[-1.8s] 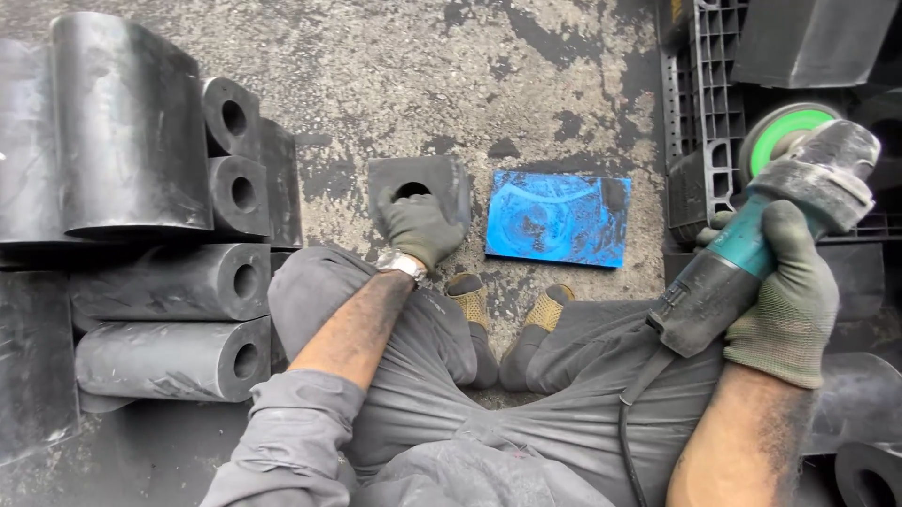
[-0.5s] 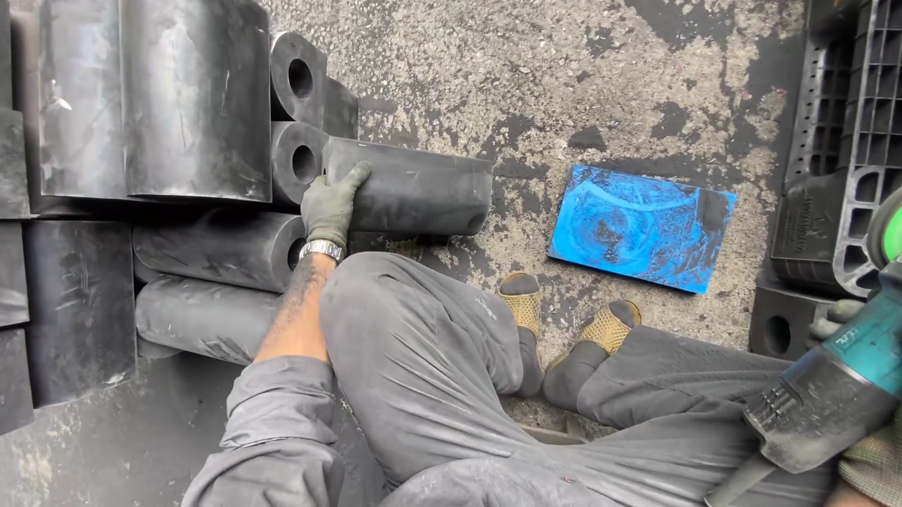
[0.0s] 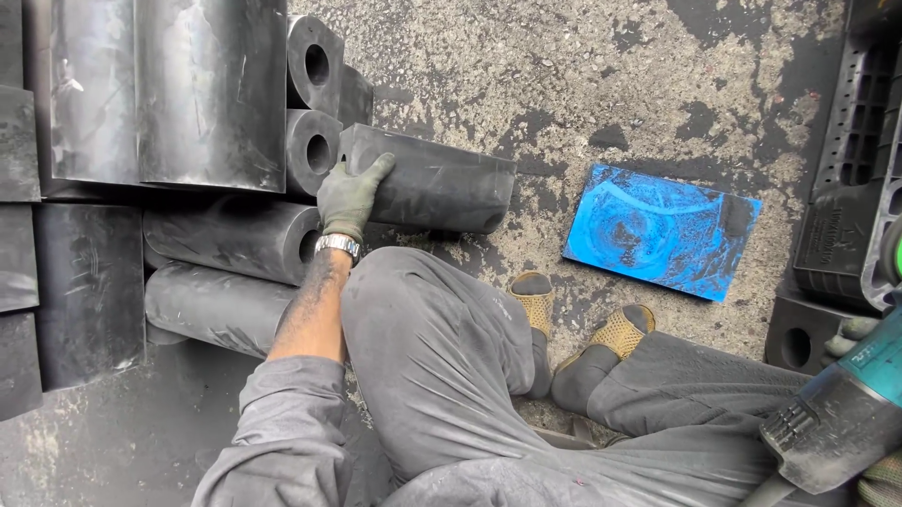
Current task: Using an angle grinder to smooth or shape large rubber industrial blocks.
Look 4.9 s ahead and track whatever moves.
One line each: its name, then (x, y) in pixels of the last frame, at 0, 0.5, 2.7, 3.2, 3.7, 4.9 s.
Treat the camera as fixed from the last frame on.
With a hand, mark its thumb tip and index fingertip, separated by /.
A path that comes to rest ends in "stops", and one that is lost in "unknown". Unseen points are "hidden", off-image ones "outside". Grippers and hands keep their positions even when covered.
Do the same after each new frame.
teal angle grinder with green disc: hidden (896, 349) hidden hidden (877, 170) outside
black D-shaped rubber block with bore: (426, 180) (451, 174) (172, 326) (113, 267) (113, 274) hidden
left hand: (390, 157)/(360, 175) (448, 195)/(408, 180) (32, 372)/(74, 381) (55, 351)/(99, 334) (48, 354)/(99, 332) outside

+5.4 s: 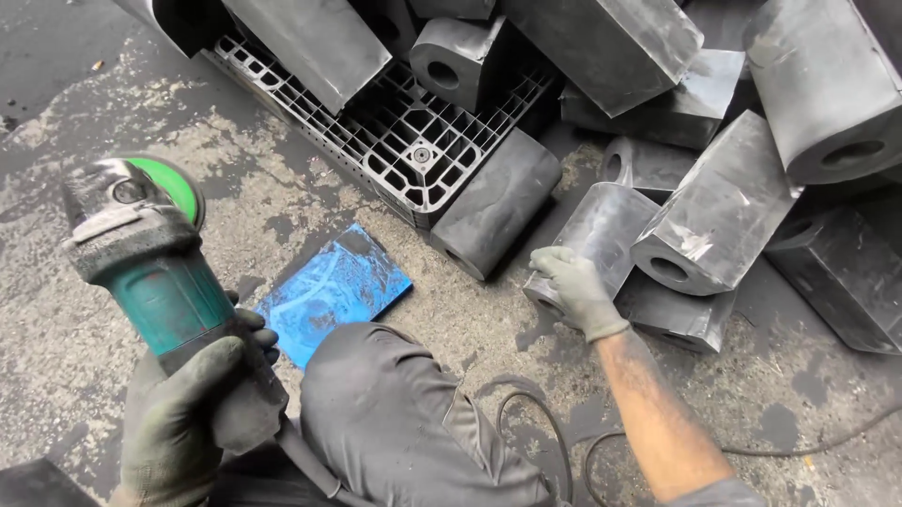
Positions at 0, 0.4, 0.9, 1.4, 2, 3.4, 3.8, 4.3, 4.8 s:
teal angle grinder with green disc: (172, 296) (174, 321) (177, 326) (183, 320) (186, 323) (167, 348) (188, 329) (168, 318) (63, 360)
black D-shaped rubber block with bore: (606, 39) (606, 39) outside (592, 89) (583, 104) (667, 191) (669, 184) (525, 241) (268, 280)
left hand: (229, 345)/(240, 307) (212, 363)/(223, 320) (214, 368)/(225, 323) (223, 358)/(229, 319) (225, 360)/(230, 323) (201, 387)/(210, 341) (221, 365)/(235, 331) (205, 350)/(219, 334) (102, 383)/(137, 361)
right hand: (541, 253)/(535, 253) (633, 122)/(625, 146) (713, 47)/(713, 63) (663, 161)/(673, 162) (515, 87)/(545, 69) (679, 211)/(728, 197) (676, 181)/(735, 177) (555, 226)/(609, 214) (337, 306)/(355, 258)

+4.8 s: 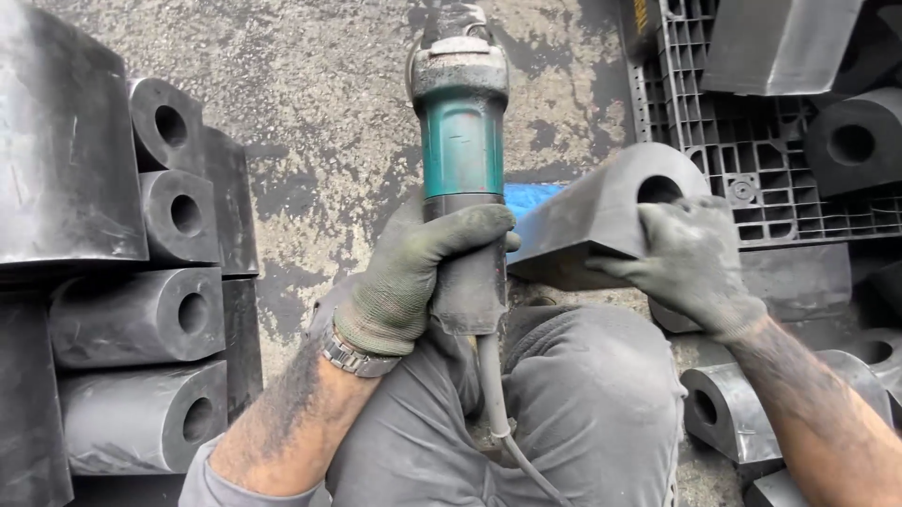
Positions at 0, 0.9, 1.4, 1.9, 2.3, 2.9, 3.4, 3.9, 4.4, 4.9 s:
teal angle grinder with green disc: (462, 162) (551, 253) (651, 412) (613, 401) (626, 392) (620, 391) (626, 384) (637, 373) (644, 367) (648, 359)
black D-shaped rubber block with bore: (609, 218) (562, 233) stops
left hand: (495, 217)/(494, 207) (593, 337)/(588, 277) (681, 489)/(651, 424) (606, 416)/(609, 410) (620, 413)/(621, 412) (607, 404)/(618, 394) (605, 395)/(613, 402) (617, 388)/(625, 390) (629, 381)/(627, 388) (634, 372)/(633, 386)
right hand: (594, 272)/(653, 248) (694, 316)/(664, 276) (675, 414)/(633, 386) (623, 391)/(606, 374) (633, 388)/(618, 370) (629, 386)/(614, 371) (635, 377)/(622, 368) (647, 364)/(631, 355) (652, 358)/(639, 353) (656, 344)/(638, 332)

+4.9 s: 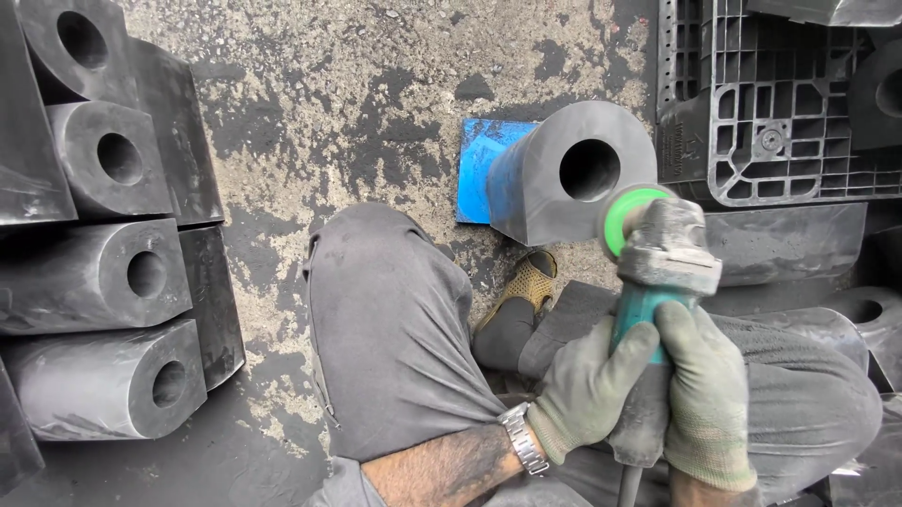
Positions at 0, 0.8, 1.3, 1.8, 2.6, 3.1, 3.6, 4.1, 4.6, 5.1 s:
teal angle grinder with green disc: (654, 321) (636, 348) (656, 352) (704, 361) (612, 356) (590, 360) (584, 359) (579, 368) (657, 378) (573, 389)
black D-shaped rubber block with bore: (574, 175) (574, 175) (574, 175) (574, 175) (556, 175) (556, 178) (556, 184) (559, 182) (558, 200) (557, 203)
left hand: (642, 338)/(631, 345) (622, 369)/(625, 346) (644, 377)/(635, 365) (687, 414)/(642, 372) (553, 120)/(565, 105) (553, 139)/(546, 119) (560, 150)/(541, 134) (541, 168)/(534, 136) (563, 170)/(586, 147) (564, 180)/(567, 147)
right hand: (667, 306)/(645, 289) (645, 345)/(630, 326) (674, 344)/(646, 328) (718, 365)/(668, 344) (608, 350)/(592, 335) (586, 361)/(570, 341) (582, 359)/(567, 344) (580, 369)/(567, 346) (665, 385)/(636, 358) (562, 399)/(553, 384)

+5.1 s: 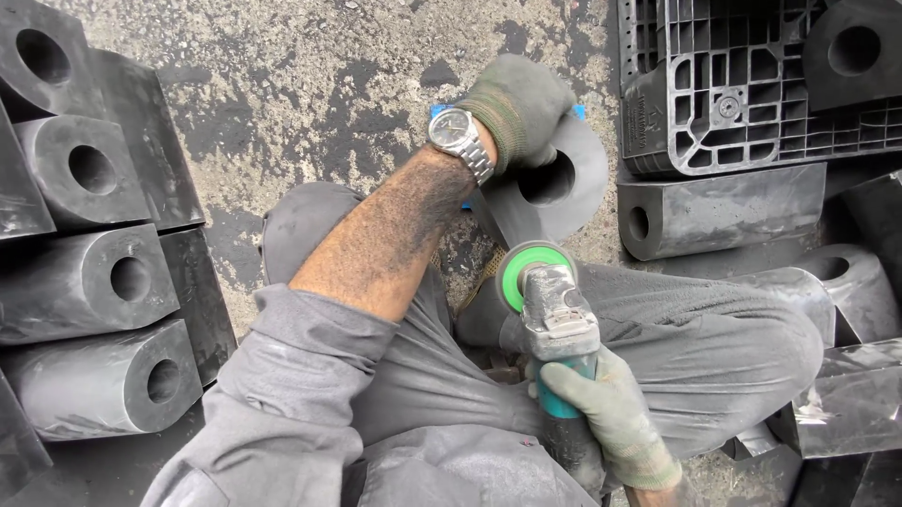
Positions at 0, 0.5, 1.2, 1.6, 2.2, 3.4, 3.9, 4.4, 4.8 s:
teal angle grinder with green disc: (561, 359) (575, 354) (563, 353) (562, 341) (543, 336) (619, 321) (613, 338) (625, 336) (555, 353)
black D-shaped rubber block with bore: (541, 180) (540, 186) (539, 184) (540, 184) (543, 185) (546, 189) (545, 189) (536, 182) (523, 187)
left hand: (545, 157)/(547, 123) (536, 165)/(501, 121) (532, 162)/(505, 121) (527, 155)/(507, 123) (527, 152)/(510, 122) (528, 145)/(515, 118) (536, 157)/(513, 127) (534, 161)/(545, 133) (539, 157)/(550, 128)
right hand: (551, 369)/(542, 356) (562, 360)/(553, 351) (559, 356)/(547, 348) (555, 349)/(546, 339) (538, 338)/(527, 326) (612, 318)/(592, 315) (609, 336)/(589, 331) (621, 338)/(598, 329) (544, 357)/(535, 346)

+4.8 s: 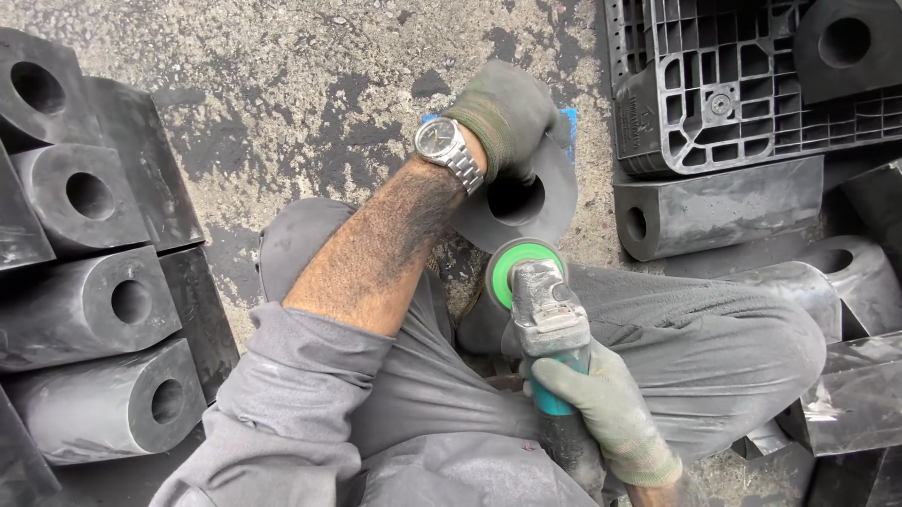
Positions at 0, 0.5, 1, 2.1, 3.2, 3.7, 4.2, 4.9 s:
teal angle grinder with green disc: (552, 359) (572, 344) (595, 323) (567, 341) (568, 357) (627, 325) (543, 365) (535, 356)
left hand: (528, 164)/(538, 135) (520, 160)/(496, 120) (525, 165)/(499, 118) (519, 135)/(513, 128) (516, 146)/(490, 124) (516, 157)/(496, 125) (525, 131)/(528, 129) (500, 131)/(487, 118)
right hand: (541, 363)/(532, 352) (559, 347)/(547, 341) (582, 320)/(568, 312) (558, 341)/(546, 333) (564, 360)/(550, 352) (628, 328)/(605, 315) (529, 374)/(521, 355) (522, 362)/(519, 349)

